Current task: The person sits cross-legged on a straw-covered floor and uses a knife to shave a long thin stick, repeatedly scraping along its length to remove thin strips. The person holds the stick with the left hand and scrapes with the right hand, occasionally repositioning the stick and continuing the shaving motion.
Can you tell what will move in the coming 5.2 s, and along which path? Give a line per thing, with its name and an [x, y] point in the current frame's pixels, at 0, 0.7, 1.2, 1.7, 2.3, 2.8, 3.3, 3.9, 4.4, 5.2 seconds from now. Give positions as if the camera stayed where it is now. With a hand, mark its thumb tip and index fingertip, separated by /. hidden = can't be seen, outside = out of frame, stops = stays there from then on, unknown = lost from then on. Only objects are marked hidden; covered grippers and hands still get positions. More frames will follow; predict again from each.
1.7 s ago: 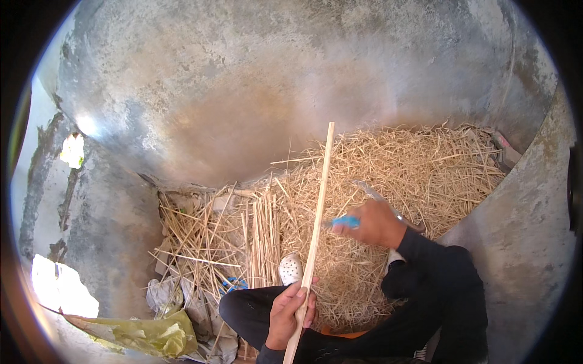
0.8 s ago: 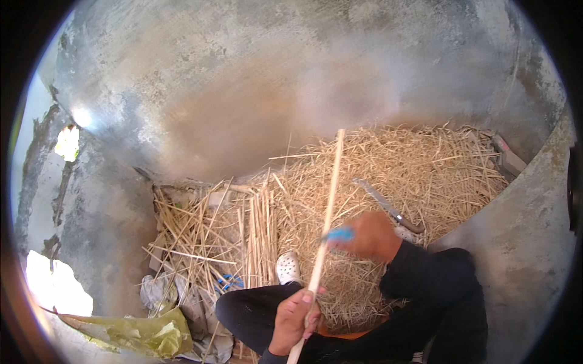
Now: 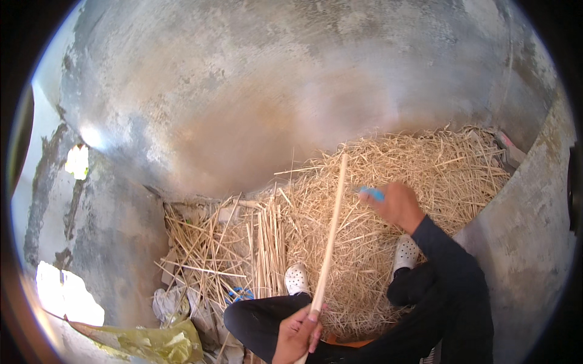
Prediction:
long thin bamboo strip: [327, 262] [329, 255] [342, 263] [331, 255] [336, 263] [337, 266] [339, 260] [326, 253] [336, 257] [328, 250]
blue utility knife: [372, 193] [355, 240] [371, 189] [354, 230] [360, 218] [412, 172] [365, 211] [347, 237] [368, 188] [350, 234]
left hand: [316, 313]/[326, 309] [317, 307]/[326, 300] [325, 314]/[337, 309] [316, 308]/[329, 302] [321, 323]/[333, 316] [318, 331]/[329, 321] [325, 316]/[332, 305] [319, 301]/[327, 290] [323, 313]/[330, 305] [320, 306]/[331, 297]
right hand: [359, 202]/[384, 211] [344, 249]/[370, 242] [353, 207]/[376, 213] [342, 248]/[365, 238] [346, 230]/[372, 225] [387, 167]/[404, 189] [346, 233]/[375, 227] [336, 259]/[363, 233] [358, 191]/[385, 196] [339, 252]/[365, 241]

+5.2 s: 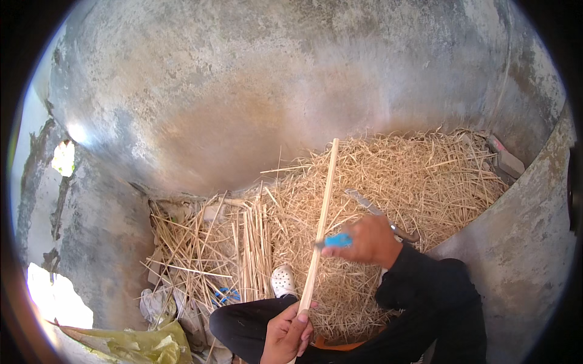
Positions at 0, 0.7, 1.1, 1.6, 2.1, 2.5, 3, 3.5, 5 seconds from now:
long thin bamboo strip: [315, 258] [329, 268] [309, 266] [333, 276] [312, 261] [336, 268] [332, 278] [306, 267] [330, 281]
blue utility knife: [339, 240] [361, 195] [334, 242] [376, 165] [332, 252] [368, 182] [369, 181] [354, 192] [355, 201]
left hand: [308, 317]/[319, 306] [310, 326]/[324, 319] [303, 317]/[310, 307] [321, 341]/[325, 329] [308, 317]/[311, 300] [325, 326]/[326, 308] [323, 340]/[327, 322] [304, 323]/[302, 302] [322, 356]/[323, 338]
right hand: [327, 260]/[354, 247] [341, 214]/[359, 214] [320, 259]/[348, 246] [367, 168]/[389, 181] [320, 274]/[348, 250] [345, 206]/[370, 207] [354, 187]/[382, 193] [342, 194]/[368, 208] [341, 205]/[367, 210]

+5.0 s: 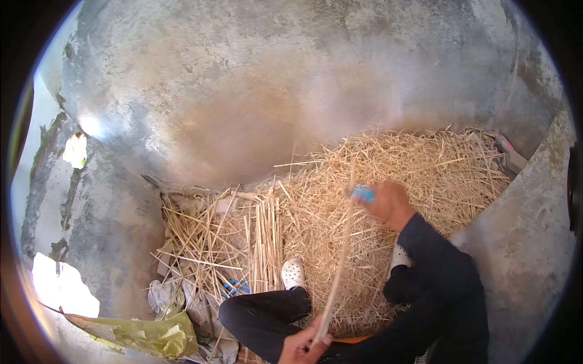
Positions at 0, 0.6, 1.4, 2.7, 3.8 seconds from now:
long thin bamboo strip: [340, 268] [324, 252] [332, 262] [327, 259] [366, 262]
blue utility knife: [364, 193] [339, 256] [366, 189] [354, 211] [381, 183]
left hand: [331, 342]/[332, 325] [311, 309]/[319, 299] [324, 319]/[321, 304] [314, 312]/[320, 295] [334, 336]/[343, 331]
right hand: [351, 196]/[376, 202] [334, 257]/[359, 245] [347, 207]/[372, 208] [338, 229]/[367, 226] [365, 177]/[388, 196]

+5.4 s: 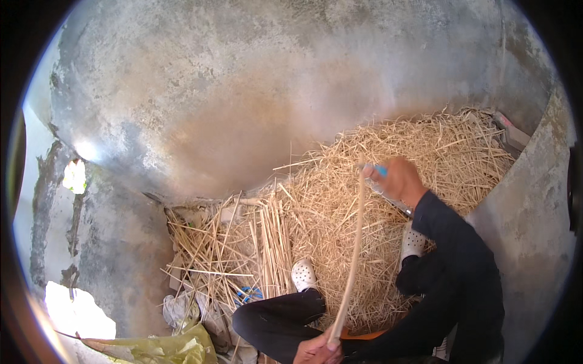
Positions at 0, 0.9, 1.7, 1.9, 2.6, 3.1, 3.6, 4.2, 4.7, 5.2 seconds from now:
long thin bamboo strip: [353, 271] [334, 258] [336, 259] [327, 261] [332, 260] [320, 255] [335, 255] [340, 257] [348, 264] [325, 251]
blue utility knife: [380, 169] [351, 240] [364, 197] [341, 261] [349, 246] [361, 228] [355, 223] [365, 196] [381, 158] [348, 250]
left hand: [335, 343]/[341, 340] [327, 317]/[326, 297] [336, 318]/[334, 299] [333, 318]/[328, 299] [337, 328]/[330, 306] [313, 307]/[321, 286] [324, 312]/[335, 293] [326, 316]/[339, 296] [329, 321]/[344, 305] [311, 309]/[324, 290]
right hand: [363, 174]/[388, 185] [342, 257]/[368, 242] [348, 207]/[380, 208] [333, 278]/[362, 257] [339, 259]/[367, 244] [348, 240]/[368, 233] [344, 232]/[373, 224] [351, 212]/[381, 203] [369, 164]/[400, 171] [340, 259]/[371, 243]

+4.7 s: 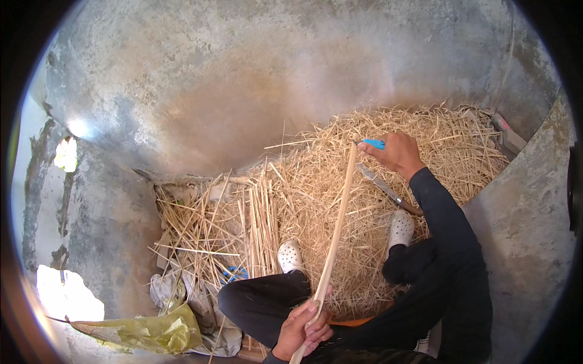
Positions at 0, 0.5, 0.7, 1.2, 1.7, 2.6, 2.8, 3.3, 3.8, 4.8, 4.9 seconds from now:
long thin bamboo strip: [334, 248] [311, 232] [325, 236] [328, 235] [339, 250] [323, 238] [318, 240] [337, 245] [305, 230] [313, 236] [317, 237]
blue utility knife: [373, 143] [334, 233] [355, 178] [353, 181] [370, 152] [345, 197] [339, 219] [369, 155] [329, 232] [334, 241] [343, 213]
left hand: [313, 305]/[329, 290] [295, 292]/[309, 273] [308, 297]/[321, 278] [326, 302]/[325, 282] [328, 316]/[331, 297] [312, 276]/[320, 298] [318, 279]/[326, 280] [333, 299]/[333, 305] [300, 277]/[301, 255] [304, 289]/[312, 265] [307, 293]/[310, 267]
right hand: [361, 148]/[391, 158] [327, 241]/[359, 228] [339, 188]/[371, 191] [336, 200]/[365, 192] [356, 157]/[384, 166] [329, 208]/[344, 211] [327, 238]/[363, 225] [355, 160]/[386, 171] [321, 240]/[350, 227] [324, 258]/[349, 237] [331, 229]/[357, 215]

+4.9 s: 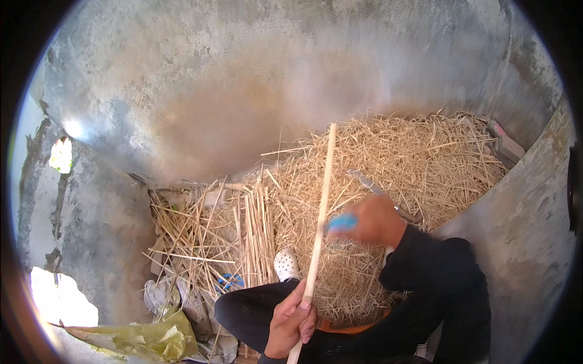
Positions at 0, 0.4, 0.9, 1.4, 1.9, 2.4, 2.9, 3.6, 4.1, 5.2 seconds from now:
long thin bamboo strip: [317, 247] [324, 251] [340, 251] [326, 242] [324, 245] [319, 244] [322, 250] [313, 255] [319, 252] [321, 264]
blue utility knife: [343, 222] [354, 190] [389, 145] [354, 196] [343, 230] [336, 247] [347, 211] [349, 209] [338, 240] [341, 228]
left hand: [308, 303]/[310, 277] [309, 310]/[317, 285] [320, 324]/[326, 296] [314, 300]/[315, 275] [313, 301]/[316, 279] [306, 297]/[314, 271] [310, 300]/[314, 275] [302, 305]/[307, 281] [306, 303]/[318, 281] [312, 323]/[314, 300]
right hand: [331, 238]/[356, 224] [340, 207]/[369, 202] [374, 145]/[396, 164] [341, 207]/[368, 203] [336, 238]/[360, 224] [330, 251]/[354, 232] [335, 227]/[363, 211] [336, 215]/[364, 221] [329, 251]/[347, 236] [333, 231]/[352, 223]

